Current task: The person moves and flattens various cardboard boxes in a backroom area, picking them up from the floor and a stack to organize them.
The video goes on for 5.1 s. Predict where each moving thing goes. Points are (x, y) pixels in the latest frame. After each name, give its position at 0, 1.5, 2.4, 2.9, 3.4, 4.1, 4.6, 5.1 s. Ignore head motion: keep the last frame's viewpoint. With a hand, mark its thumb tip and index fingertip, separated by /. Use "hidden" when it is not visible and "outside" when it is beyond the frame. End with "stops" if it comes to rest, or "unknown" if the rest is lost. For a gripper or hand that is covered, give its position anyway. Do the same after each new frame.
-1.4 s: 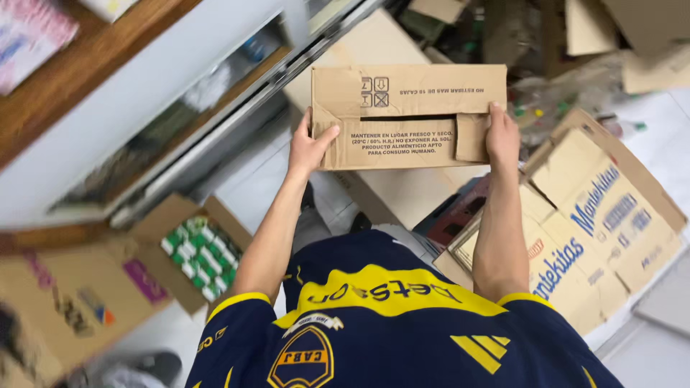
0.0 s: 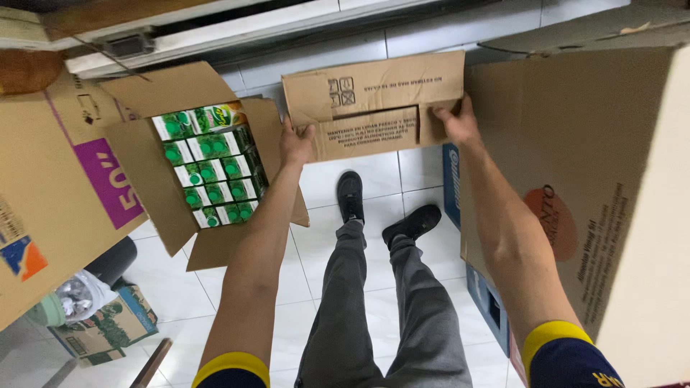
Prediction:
small brown cardboard box: (373, 106) (372, 77) stops
left hand: (313, 123)/(287, 112) (341, 211)/(340, 203) outside outside outside outside outside unknown
right hand: (434, 107)/(460, 89) (400, 209)/(395, 211) outside outside outside outside outside unknown

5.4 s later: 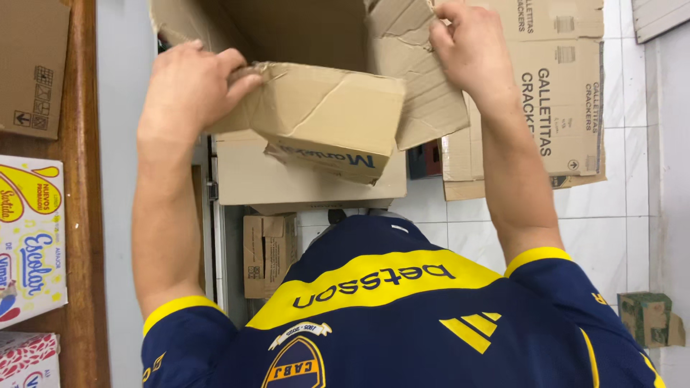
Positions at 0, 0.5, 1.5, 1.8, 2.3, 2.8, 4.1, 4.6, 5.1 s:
Mantekitas cardboard box: (318, 86) (315, 84) (295, 99) (294, 99) (300, 92) (303, 96) (321, 93) (318, 64) (320, 77)
left hand: (261, 75)/(230, 74) (275, 70)/outside (303, 110)/(295, 70) (273, 100)/(259, 73) (207, 105)/(204, 75) (239, 95)/(246, 78) (281, 97)/(253, 76) (201, 82)/(219, 63) (260, 141)/(249, 115)
right hand: (441, 25)/(443, 39) (435, 16)/(425, 1) (342, 101)/(337, 91) (354, 52)/(337, 27) (294, 111)/(296, 78) (308, 107)/(309, 92) (371, 91)/(385, 78) (434, 70)/(399, 68) (398, 135)/(395, 92)

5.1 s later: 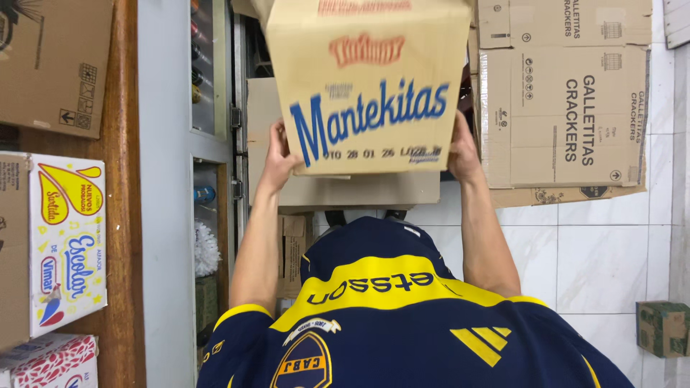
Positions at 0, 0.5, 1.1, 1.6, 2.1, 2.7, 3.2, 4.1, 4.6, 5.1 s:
Mantekitas cardboard box: (370, 86) (358, 101) (355, 103) (349, 103) (354, 103) (363, 103) (370, 102) (370, 104) (373, 101) (365, 116)
left hand: (304, 150)/(293, 122) (319, 185)/(310, 177) (297, 134)/(285, 121) (249, 150)/(225, 133) (250, 154)/(251, 129) (296, 145)/(286, 131) (331, 125)/(331, 88) (327, 107)/(314, 68) (320, 129)/(301, 109) (326, 173)/(300, 160)
right hand: (445, 147)/(443, 103) (415, 172)/(427, 141) (422, 136)/(423, 126) (418, 11)/outside (365, 115)/(362, 94) (334, 150)/(324, 108) (358, 140)/(355, 143) (342, 136)/(340, 114) (411, 102)/(440, 68) (425, 112)/(414, 93)

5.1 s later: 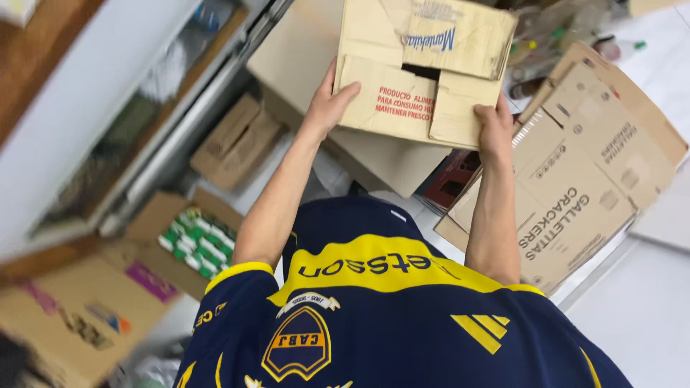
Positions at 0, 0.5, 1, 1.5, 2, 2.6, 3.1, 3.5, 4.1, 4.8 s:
Mantekitas cardboard box: (423, 71) (230, 144) (229, 145) (226, 142) (228, 146) (218, 141) (228, 141) stops
Galletitas Crackers cardboard box: (571, 178) (571, 178) (571, 178) (571, 178) (571, 178) (571, 178) (571, 178) (571, 178) (551, 178) (540, 173)
left hand: (355, 84)/(339, 55) (202, 202)/(183, 195) (216, 181)/(201, 181) (208, 179)/(202, 181) (207, 186)/(204, 185) (197, 181)/(194, 184) (222, 203)/(211, 204) (320, 215)/(319, 204) (492, 194)/(483, 171) (494, 175)/(478, 160)
right hand: (477, 109)/(481, 86) (301, 129)/(287, 99) (257, 133)/(252, 113) (250, 126)/(247, 108) (255, 131)/(249, 117) (248, 129)/(247, 112) (303, 195)/(307, 190) (379, 242)/(379, 248) (566, 252)/(571, 252) (577, 252)/(590, 262)

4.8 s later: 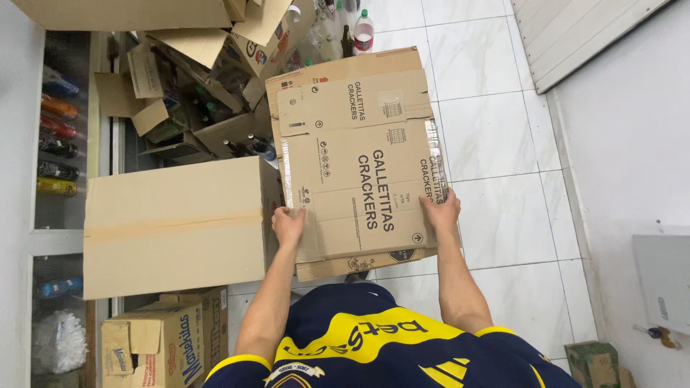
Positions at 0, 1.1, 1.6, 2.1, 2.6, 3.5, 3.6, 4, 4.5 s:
Galletitas Crackers cardboard box: (361, 164) (216, 165) (120, 227) (95, 248) (98, 223) (98, 213) (96, 213) (85, 212) (82, 218)
left hand: (304, 211)/(288, 211) (194, 236)/(186, 232) (76, 251)/(20, 234) outside outside outside outside outside outside
right hand: (423, 196)/(449, 190) (261, 183)/(273, 178) (111, 241)/(117, 226) (122, 234)/(151, 231) (166, 187)/(173, 193) (145, 200)/(136, 189) (141, 193)/(108, 173) (64, 214)/(45, 181) (15, 273)/(16, 234)

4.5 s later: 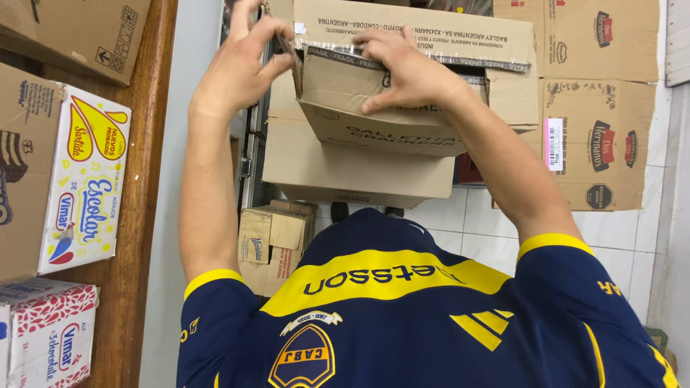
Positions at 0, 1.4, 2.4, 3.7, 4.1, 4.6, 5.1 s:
Galletitas Crackers cardboard box: (399, 75) (421, 93) (400, 81) (393, 64) (387, 73) (391, 77) (383, 83)
left hand: (292, 58)/(290, 41) (312, 51)/(303, 41) (327, 131)/(301, 104) (367, 84)/outside (314, 31)/outside (280, 56)/(281, 7) (287, 69)/(283, 63)
right hand: (362, 114)/(368, 71) (563, 99)/(539, 97) (443, 149)/(456, 127) (480, 97)/(500, 64) (460, 69)/(466, 38) (389, 90)/(394, 52) (355, 123)/(362, 101)

